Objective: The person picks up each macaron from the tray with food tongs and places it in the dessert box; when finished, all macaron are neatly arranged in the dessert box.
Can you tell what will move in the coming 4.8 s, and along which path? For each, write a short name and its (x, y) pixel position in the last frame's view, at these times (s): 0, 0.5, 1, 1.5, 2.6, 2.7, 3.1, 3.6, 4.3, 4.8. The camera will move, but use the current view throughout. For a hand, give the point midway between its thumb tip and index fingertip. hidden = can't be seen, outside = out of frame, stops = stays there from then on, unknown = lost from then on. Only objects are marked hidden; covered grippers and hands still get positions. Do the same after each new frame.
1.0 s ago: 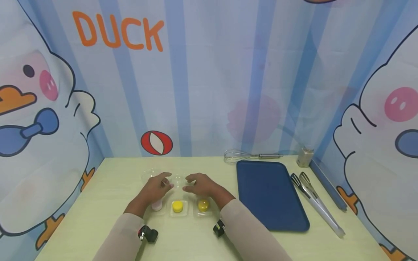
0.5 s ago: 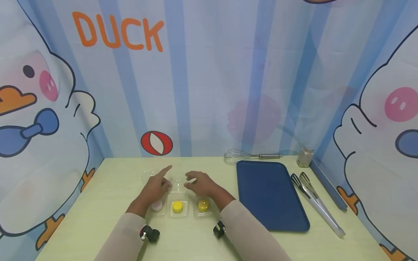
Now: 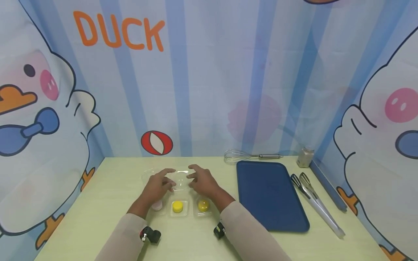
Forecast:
clear plastic dome lid: (181, 180) (183, 181) (183, 181) (182, 184) (180, 193) (180, 194) (178, 201) stops
left hand: (176, 174) (177, 174) (178, 174) (179, 179) (179, 188) (178, 190) (176, 194) (175, 198) (175, 201) (176, 202)
right hand: (190, 172) (192, 174) (190, 175) (189, 175) (187, 188) (187, 190) (186, 195) (185, 198) stops

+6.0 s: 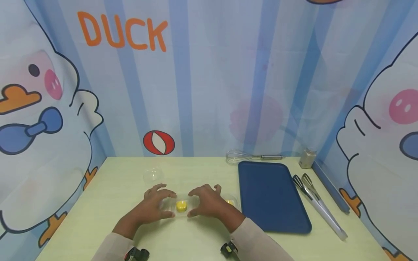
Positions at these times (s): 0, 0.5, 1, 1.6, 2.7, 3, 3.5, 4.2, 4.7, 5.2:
clear plastic dome lid: (153, 175) (153, 175) (153, 175) (153, 175) (153, 175) (153, 175) (154, 176) (159, 178) (164, 183) (163, 184)
left hand: (178, 200) (169, 187) (159, 179) (155, 175) (154, 174) (154, 173) (154, 174) (160, 175) (162, 178) (159, 175)
right hand: (190, 200) (188, 195) (182, 187) (176, 183) (175, 182) (175, 183) (175, 183) (174, 177) stops

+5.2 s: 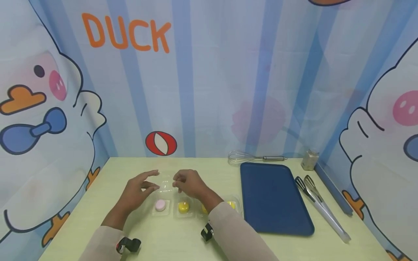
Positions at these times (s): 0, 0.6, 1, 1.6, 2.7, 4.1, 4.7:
clear plastic dome lid: (165, 184) (162, 185) (160, 186) (159, 192) (160, 203) stops
left hand: (161, 175) (160, 183) (157, 185) (159, 186) (161, 195) (162, 200) (164, 199)
right hand: (176, 179) (173, 180) (171, 182) (168, 187) (169, 196) (171, 200) (173, 198)

